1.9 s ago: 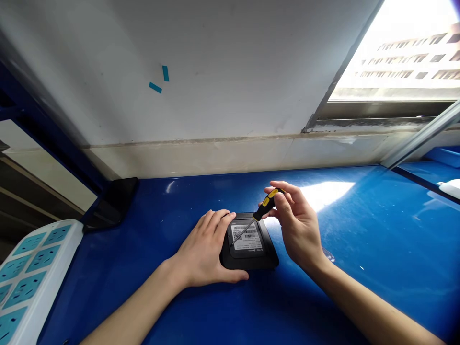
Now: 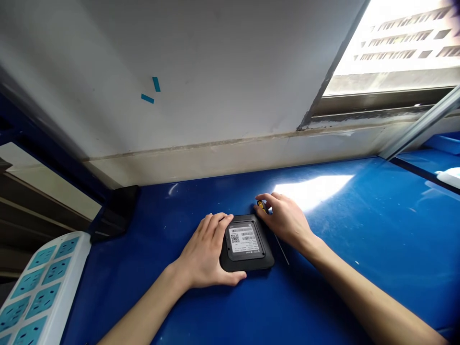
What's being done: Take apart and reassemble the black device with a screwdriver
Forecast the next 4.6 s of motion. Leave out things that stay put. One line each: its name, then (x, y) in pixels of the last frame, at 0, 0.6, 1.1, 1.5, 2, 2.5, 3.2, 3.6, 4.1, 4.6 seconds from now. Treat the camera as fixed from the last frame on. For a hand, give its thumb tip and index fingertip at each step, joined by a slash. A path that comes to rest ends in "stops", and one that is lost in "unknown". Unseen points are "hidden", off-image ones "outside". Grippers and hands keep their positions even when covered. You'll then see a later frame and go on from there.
clear-handled screwdriver: (320, 258) (320, 258) (310, 236) (335, 226) (309, 224) (298, 230) (297, 240) (308, 245) (298, 216) (281, 215)
left hand: (241, 277)/(235, 217) (234, 270)/(234, 218) (229, 272)/(230, 219) (229, 270)/(232, 218) (236, 272)/(234, 217) (241, 274)/(235, 218) stops
right hand: (258, 205)/(256, 200) (284, 185)/(279, 185) (315, 252)/(317, 239) (348, 232)/(348, 234) (322, 218)/(325, 212) (317, 222)/(324, 216) (309, 237)/(331, 231) (324, 236)/(323, 237) (312, 206)/(315, 205) (291, 208)/(301, 204)

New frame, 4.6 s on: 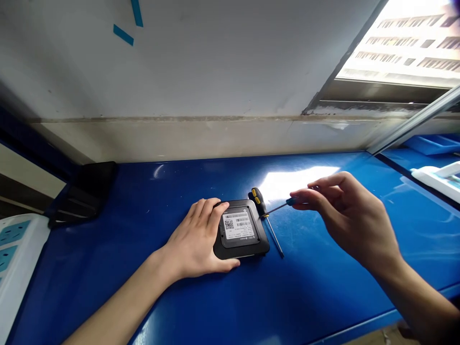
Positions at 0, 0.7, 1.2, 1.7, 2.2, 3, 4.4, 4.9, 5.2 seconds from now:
clear-handled screwdriver: (290, 201) (286, 209) (312, 205) (288, 210) (293, 213) (300, 218) stops
left hand: (235, 261)/(233, 206) (236, 263)/(233, 206) (238, 266)/(232, 206) (238, 265)/(232, 206) (238, 265)/(232, 205) (237, 266)/(224, 199) (236, 271)/(229, 202) (231, 270)/(226, 202) (230, 270)/(225, 199)
right hand: (299, 195)/(307, 190) (298, 201)/(296, 205) (330, 206)/(333, 208) (287, 210)/(292, 204) (245, 201)/(251, 201) (235, 197)/(251, 201) (247, 239)/(244, 201) (259, 262)/(243, 204) (258, 259)/(247, 196)

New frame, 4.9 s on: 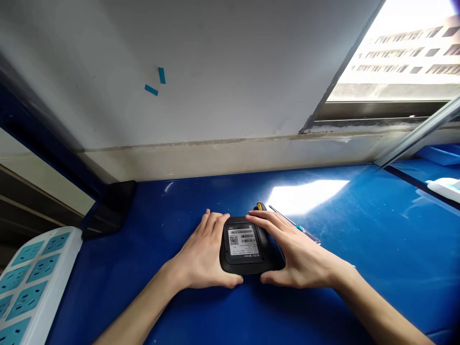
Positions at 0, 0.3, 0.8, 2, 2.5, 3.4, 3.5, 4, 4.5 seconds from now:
black device cover with label: (245, 244) (245, 243) (255, 228) (252, 235) (262, 225) (234, 180) (233, 183) (227, 199) (224, 200)
black device body with green circuit board: (245, 251) (246, 251) (233, 253) (182, 262) stops
left hand: (238, 284)/(231, 217) (236, 284)/(230, 214) (224, 286)/(222, 212) (254, 279)/(262, 211) (261, 259)/(276, 198) (250, 203)/(229, 154) (247, 202)/(225, 154) (224, 213)/(213, 170) (218, 221)/(212, 178)
right hand: (264, 277)/(247, 218) (264, 274)/(251, 211) (268, 255)/(266, 195) (264, 264)/(259, 198) (263, 258)/(272, 188) (236, 218)/(240, 165) (236, 219)/(239, 166) (236, 226)/(233, 173) (238, 226)/(226, 174)

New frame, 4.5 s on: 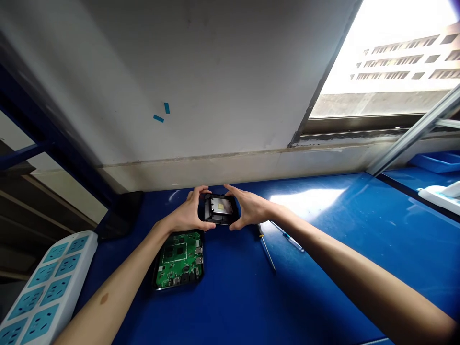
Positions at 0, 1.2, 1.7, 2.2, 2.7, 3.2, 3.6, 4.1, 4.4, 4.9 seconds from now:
black device cover with label: (219, 208) (220, 215) (220, 210) (233, 229) (241, 281) (239, 271) stops
left hand: (214, 226)/(209, 188) (215, 235)/(212, 201) (215, 231)/(211, 194) (224, 257)/(224, 207) (232, 331)/(231, 253) (230, 313)/(226, 246) stops
right hand: (231, 231)/(222, 184) (231, 236)/(221, 190) (231, 231)/(223, 183) (248, 255)/(232, 191) (263, 325)/(238, 238) (246, 245)/(242, 214) (253, 217)/(251, 204) (264, 225)/(271, 202) (263, 228)/(272, 205) (263, 229)/(272, 205)

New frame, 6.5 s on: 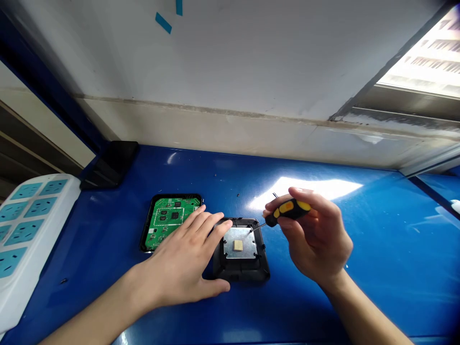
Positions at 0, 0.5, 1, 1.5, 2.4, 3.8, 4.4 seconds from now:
black and yellow screwdriver: (278, 216) (278, 217) (284, 221) (285, 217) (286, 220) (284, 215) (287, 213)
right hand: (279, 217)/(292, 190) (287, 221)/(298, 198) (288, 216)/(317, 202) (305, 223)/(314, 199) (288, 215)/(311, 202) (294, 216)/(311, 195) (306, 211)/(312, 185)

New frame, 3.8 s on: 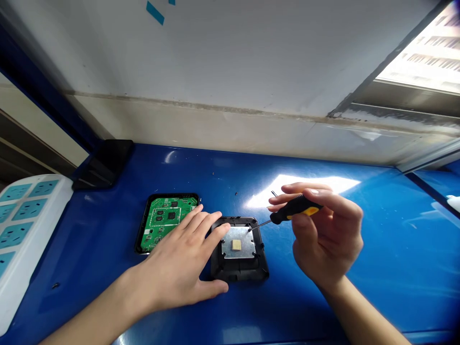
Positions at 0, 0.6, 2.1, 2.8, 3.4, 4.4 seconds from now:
right hand: (294, 215)/(311, 193) (306, 209)/(313, 183) (311, 208)/(315, 183) (312, 219)/(320, 195) (290, 214)/(322, 190) (310, 221)/(319, 197)

